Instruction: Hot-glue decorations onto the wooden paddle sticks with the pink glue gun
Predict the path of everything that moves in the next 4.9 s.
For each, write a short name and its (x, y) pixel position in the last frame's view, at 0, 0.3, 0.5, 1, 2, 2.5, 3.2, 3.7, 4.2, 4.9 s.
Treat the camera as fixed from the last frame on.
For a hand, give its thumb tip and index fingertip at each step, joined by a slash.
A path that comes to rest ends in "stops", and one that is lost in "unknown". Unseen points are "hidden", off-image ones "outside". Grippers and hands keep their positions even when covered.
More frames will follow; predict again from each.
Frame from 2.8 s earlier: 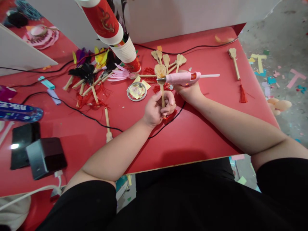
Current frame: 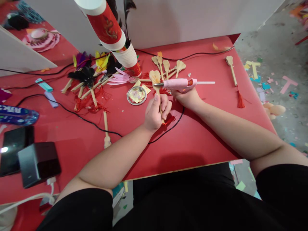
pink glue gun: (180, 84) (180, 84) (181, 84) (184, 87) (187, 89) (188, 90) (189, 89) (190, 90) (189, 90) (187, 89)
wooden paddle stick with red tassel: (157, 92) (158, 91) (159, 92) (162, 94) (165, 97) (166, 98) (166, 98) (167, 98) (167, 100) (165, 97)
left hand: (154, 87)/(159, 109) (155, 89)/(161, 110) (156, 91)/(163, 111) (165, 98)/(167, 115) (171, 104)/(169, 121) (173, 105)/(170, 121) (173, 105)/(170, 122) (173, 107)/(170, 122) (173, 106)/(170, 122) (172, 105)/(169, 119)

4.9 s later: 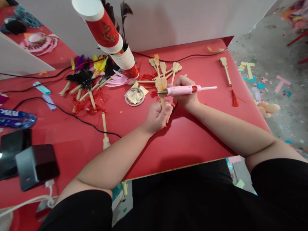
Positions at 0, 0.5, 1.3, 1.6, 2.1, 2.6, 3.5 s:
pink glue gun: (183, 90) (185, 91) (185, 89) (184, 89) (185, 85) (186, 80) (189, 66)
left hand: (169, 105)/(166, 119) (174, 105)/(166, 120) (177, 105)/(167, 119) (176, 104)/(167, 119) (174, 103)/(167, 118) (167, 97)/(164, 115) (169, 105)/(164, 110)
right hand: (163, 87)/(179, 91) (166, 82)/(181, 89) (165, 82)/(180, 88) (166, 81)/(181, 88) (169, 84)/(180, 86) (168, 85)/(178, 86) (184, 80)/(185, 77)

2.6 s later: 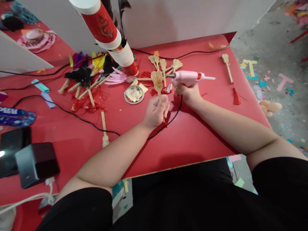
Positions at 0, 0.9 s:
pink glue gun: (187, 78) (190, 62)
wooden paddle stick with red tassel: (159, 92) (166, 99)
left hand: (167, 94)/(164, 113) (169, 103)/(164, 109)
right hand: (168, 82)/(178, 83) (185, 77)/(186, 74)

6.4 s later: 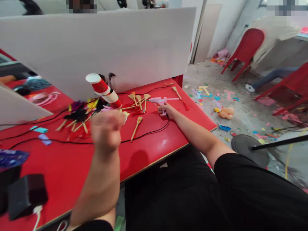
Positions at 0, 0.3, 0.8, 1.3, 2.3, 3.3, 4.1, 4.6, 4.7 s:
pink glue gun: (160, 103) (158, 102) (159, 104) (158, 104) (158, 105) (150, 103) stops
wooden paddle stick with red tassel: (136, 128) (136, 125) (129, 120) (124, 118) (123, 113) (129, 114) (131, 116) stops
right hand: (157, 108)/(159, 105) (156, 109)/(156, 106) (156, 108)/(156, 107) (157, 109)/(154, 107) (156, 112)/(153, 108) (145, 107)/(150, 106) (145, 101)/(149, 108) (147, 106)/(148, 106) (147, 107)/(147, 105)

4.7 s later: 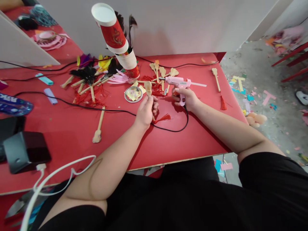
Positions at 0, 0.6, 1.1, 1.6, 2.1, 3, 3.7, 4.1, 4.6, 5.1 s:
pink glue gun: (180, 84) (179, 86) (178, 89) (175, 90) (176, 89) hidden (178, 89) stops
wooden paddle stick with red tassel: (149, 96) (152, 97) (152, 98) (154, 98) (154, 99) (153, 98) stops
left hand: (153, 96)/(155, 102) (155, 96)/(156, 103) (155, 96)/(157, 103) (157, 97)/(159, 104) (158, 98)/(159, 105) (158, 97)/(159, 104) (159, 96)/(160, 105) stops
right hand: (173, 91)/(173, 87) (170, 94)/(173, 92) (167, 96)/(174, 99) (166, 98)/(170, 99) (166, 98)/(170, 98) unknown

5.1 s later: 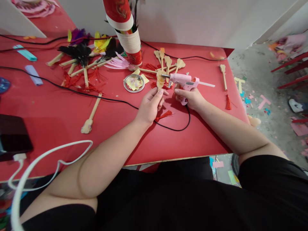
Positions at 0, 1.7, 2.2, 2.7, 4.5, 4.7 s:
left hand: (164, 87)/(166, 96) (167, 89)/(170, 94) (167, 88)/(169, 95) (166, 88)/(169, 95) (161, 88)/(162, 86) (160, 87)/(160, 84)

